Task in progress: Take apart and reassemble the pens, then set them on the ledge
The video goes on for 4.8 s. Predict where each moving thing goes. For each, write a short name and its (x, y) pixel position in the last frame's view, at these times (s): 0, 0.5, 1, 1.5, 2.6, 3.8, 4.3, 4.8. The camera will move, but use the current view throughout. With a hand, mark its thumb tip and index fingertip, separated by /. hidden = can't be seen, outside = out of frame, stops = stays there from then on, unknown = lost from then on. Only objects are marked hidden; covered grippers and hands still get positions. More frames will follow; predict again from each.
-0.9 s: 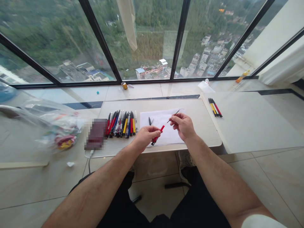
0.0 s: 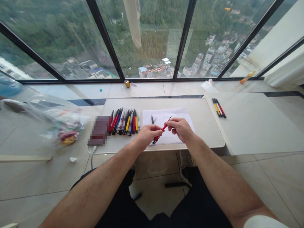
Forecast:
red pen barrel: (159, 135) (159, 135) (158, 134) (153, 133) stops
thin ink refill: (169, 119) (168, 124) (167, 123) (161, 120) stops
small pen spring: (155, 119) (155, 119) (155, 119) (155, 119) (172, 114) (163, 118) hidden hidden
left hand: (165, 132)/(163, 132) (165, 132)/(163, 132) (164, 131)/(162, 132) (158, 131)/(157, 131) (161, 130)/(159, 131) (160, 130)/(158, 131) (161, 131)/(159, 131) (159, 132)/(158, 133)
right hand: (166, 123)/(167, 125) (167, 120)/(169, 123) (166, 120)/(166, 122) (158, 118)/(155, 118) (172, 111)/(173, 110) (163, 118)/(164, 118) (165, 112)/(164, 115) (150, 122)/(153, 123)

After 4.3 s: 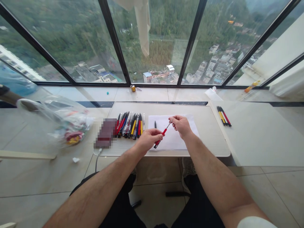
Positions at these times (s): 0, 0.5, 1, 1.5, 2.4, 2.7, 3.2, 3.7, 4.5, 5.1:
red pen barrel: (161, 138) (159, 139) (161, 138) (164, 138) (162, 136) (162, 136) (162, 134) (162, 133) stops
black pen grip tip: (155, 124) (155, 123) (180, 117) (184, 118) (173, 123) (173, 122) (172, 123) (172, 123) stops
right hand: (170, 118)/(169, 120) (155, 127)/(157, 128) (179, 117)/(181, 117) (182, 118)/(183, 117) (172, 124)/(172, 123) (172, 124)/(173, 124) (170, 125)/(171, 125) (169, 124)/(174, 128) (172, 120)/(172, 121) (171, 121)/(174, 123)

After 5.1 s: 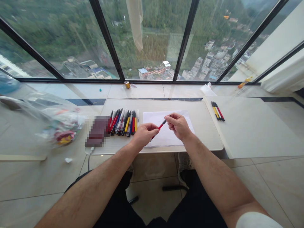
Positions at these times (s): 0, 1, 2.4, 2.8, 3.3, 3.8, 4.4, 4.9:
red pen barrel: (159, 129) (159, 128) (160, 131) (151, 122) (150, 118) (149, 118) (152, 117) (152, 116)
black pen grip tip: (165, 122) (165, 120) (165, 124) (140, 110) (135, 114) stops
left hand: (161, 130)/(159, 131) (161, 130)/(159, 131) (162, 132)/(161, 135) (153, 120)/(152, 121) (143, 113)/(141, 116) (143, 113)/(140, 118) (146, 115)/(144, 118) (145, 114)/(144, 117)
right hand: (165, 117)/(169, 119) (166, 116)/(165, 117) (165, 118)/(169, 121) (162, 120)/(163, 123) (162, 122)/(163, 122) (159, 127)/(160, 122) (162, 122)/(164, 119) (164, 121)/(164, 117)

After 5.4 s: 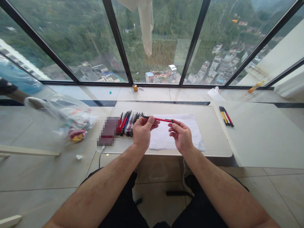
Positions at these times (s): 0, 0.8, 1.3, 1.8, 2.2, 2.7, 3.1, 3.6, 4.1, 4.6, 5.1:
red pen barrel: (161, 120) (190, 119) (189, 117) (184, 119) (185, 119) (184, 119) (185, 119) (185, 120) (172, 121) (168, 120) (168, 119)
black pen grip tip: (146, 117) (179, 116) (177, 118) (175, 120) (175, 121) (174, 121) (175, 121) (173, 117) (162, 122) (159, 120) (158, 118)
left hand: (154, 116)/(152, 119) (168, 136)/(169, 133) (166, 141)/(168, 139) (165, 141)/(168, 139) (165, 141)/(168, 139) (165, 142)/(168, 139) (165, 142)/(167, 139) (167, 128)/(167, 127) (160, 121)/(157, 121) (158, 120)/(155, 119) (155, 119)/(153, 117)
right hand: (172, 124)/(172, 121) (190, 116)/(191, 118) (180, 117)/(179, 116) (176, 120)/(175, 120) (176, 120)/(175, 121) (176, 120)/(175, 121) (176, 120)/(175, 120) (178, 118)/(177, 117) (173, 122)/(172, 121) (183, 118)/(183, 120) (185, 118)/(182, 118)

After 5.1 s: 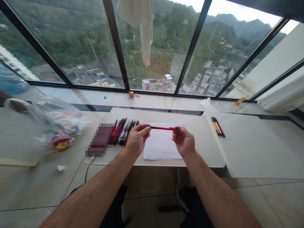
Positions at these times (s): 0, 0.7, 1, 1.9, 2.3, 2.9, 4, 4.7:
red pen barrel: (164, 129) (162, 134) (194, 119) (220, 127) stops
black pen grip tip: (153, 127) (154, 129) (190, 111) (217, 120) stops
left hand: (151, 128)/(149, 126) (153, 128)/(151, 125) (164, 139)/(161, 138) (162, 141)/(158, 140) (162, 141)/(158, 141) (162, 140)/(159, 142) (162, 140)/(161, 142) (120, 121)/(120, 122)
right hand: (180, 128)/(177, 128) (167, 137)/(167, 138) (195, 125)/(195, 126) (221, 132)/(221, 131) (220, 131)/(220, 131) (222, 132)/(220, 131) (199, 129)/(199, 129) (144, 135)/(145, 137)

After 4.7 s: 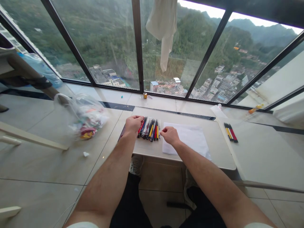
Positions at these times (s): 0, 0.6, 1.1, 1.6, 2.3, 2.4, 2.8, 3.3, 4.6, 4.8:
red pen with black grip: (156, 131) (156, 131) (156, 131) (157, 130) (157, 130) (158, 129) (167, 131) (179, 138) (185, 134) (185, 135)
left hand: (144, 118)/(144, 119) (147, 117)/(146, 119) (148, 118)/(148, 119) (149, 118)/(149, 119) (151, 118)/(150, 119) (151, 118)/(150, 119) (162, 122)/(160, 124) (180, 136)/(176, 138) (180, 138)/(179, 140) (182, 139)/(180, 141)
right hand: (161, 132)/(162, 134) (157, 131)/(159, 130) (156, 131)/(158, 129) (157, 131)/(159, 129) (156, 132)/(157, 130) (157, 132)/(158, 129) (166, 134)/(167, 136) (176, 141)/(178, 144) (189, 125)/(191, 131) (189, 125)/(191, 131)

